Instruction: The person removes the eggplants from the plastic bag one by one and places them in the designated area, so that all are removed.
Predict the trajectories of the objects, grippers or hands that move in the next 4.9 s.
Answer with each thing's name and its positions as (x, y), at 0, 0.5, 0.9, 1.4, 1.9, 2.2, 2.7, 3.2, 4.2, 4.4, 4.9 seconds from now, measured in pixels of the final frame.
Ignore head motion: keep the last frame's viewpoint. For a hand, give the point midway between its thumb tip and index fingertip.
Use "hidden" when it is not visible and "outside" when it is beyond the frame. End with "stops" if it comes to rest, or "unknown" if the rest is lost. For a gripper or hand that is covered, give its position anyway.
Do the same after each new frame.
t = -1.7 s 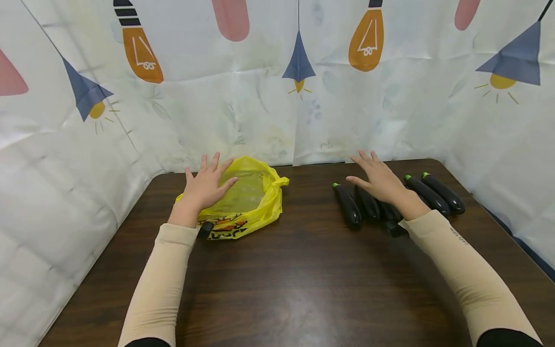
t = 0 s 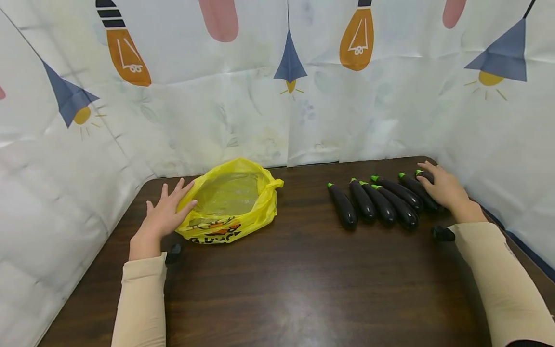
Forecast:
dark purple eggplant: (435, 188) (436, 188) (435, 188) (437, 183) (434, 177) (423, 174) (396, 173) (367, 173) (322, 179) (313, 181) (290, 181)
right hand: (413, 170) (426, 178) (428, 180) (431, 173) (426, 168) (415, 166) (388, 168) (358, 170) (314, 176) (305, 179) (279, 180)

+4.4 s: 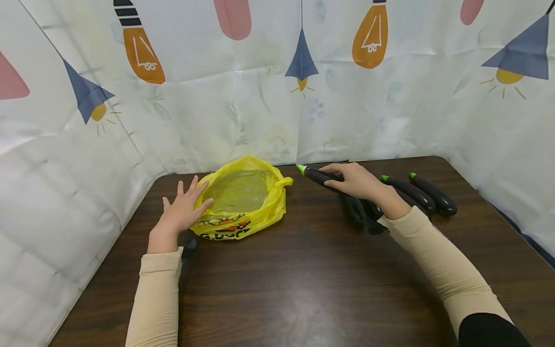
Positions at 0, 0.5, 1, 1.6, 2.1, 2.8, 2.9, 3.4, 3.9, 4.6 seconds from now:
dark purple eggplant: (323, 179) (300, 179) (268, 187) (250, 194) (235, 201) (238, 207) (238, 208) (242, 209) stops
right hand: (316, 177) (289, 177) (258, 187) (237, 195) (224, 203) (227, 209) (227, 209) (230, 209) (231, 203) (237, 201)

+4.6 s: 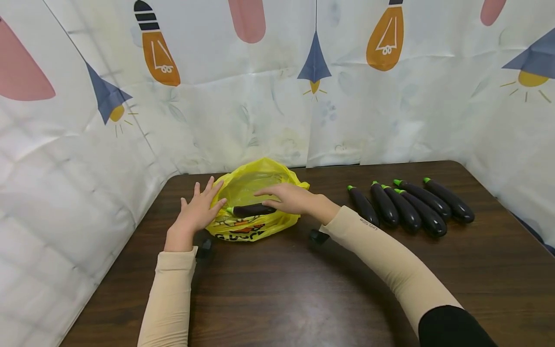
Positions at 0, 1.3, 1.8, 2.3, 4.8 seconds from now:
right hand: (248, 202) (312, 195) (348, 194) (382, 188) (449, 186)

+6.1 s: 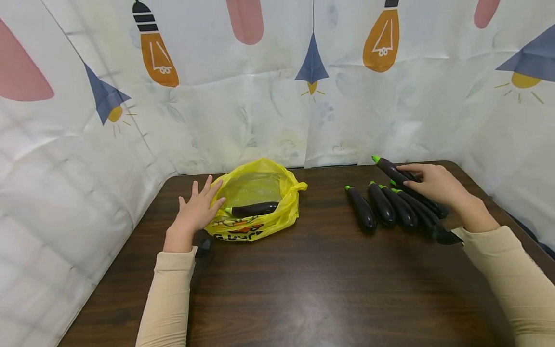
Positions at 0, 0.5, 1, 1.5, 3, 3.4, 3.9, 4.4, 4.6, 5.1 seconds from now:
dark purple eggplant: (400, 176) (369, 174) (338, 177) (311, 177) (261, 188) (257, 192) (255, 197) stops
right hand: (396, 175) (365, 174) (334, 177) (306, 178) (257, 187) (252, 193) (248, 197) (248, 198) (248, 198) (251, 192)

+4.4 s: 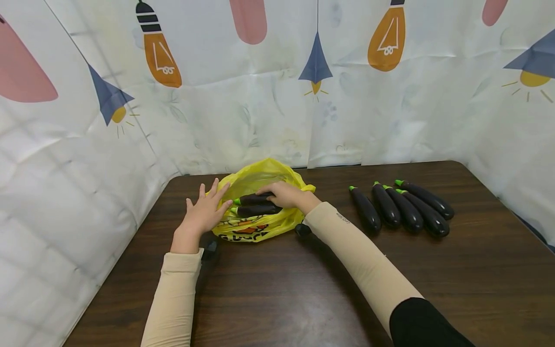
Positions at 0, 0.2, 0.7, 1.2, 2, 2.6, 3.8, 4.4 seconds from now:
right hand: (251, 198) (251, 198) (254, 192) (259, 186) (305, 186) (358, 177) (416, 188) (419, 191)

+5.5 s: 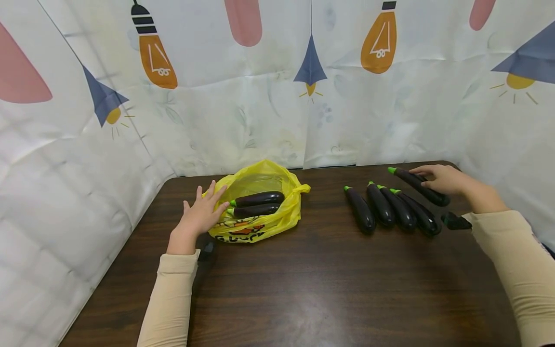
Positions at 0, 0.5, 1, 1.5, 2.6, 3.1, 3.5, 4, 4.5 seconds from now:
dark purple eggplant: (420, 185) (401, 180) (379, 179) (350, 180) (295, 175) (276, 180) (265, 183) (266, 184) (266, 190)
right hand: (413, 178) (390, 174) (368, 174) (341, 177) (285, 173) (267, 178) (256, 182) (257, 184) (258, 188)

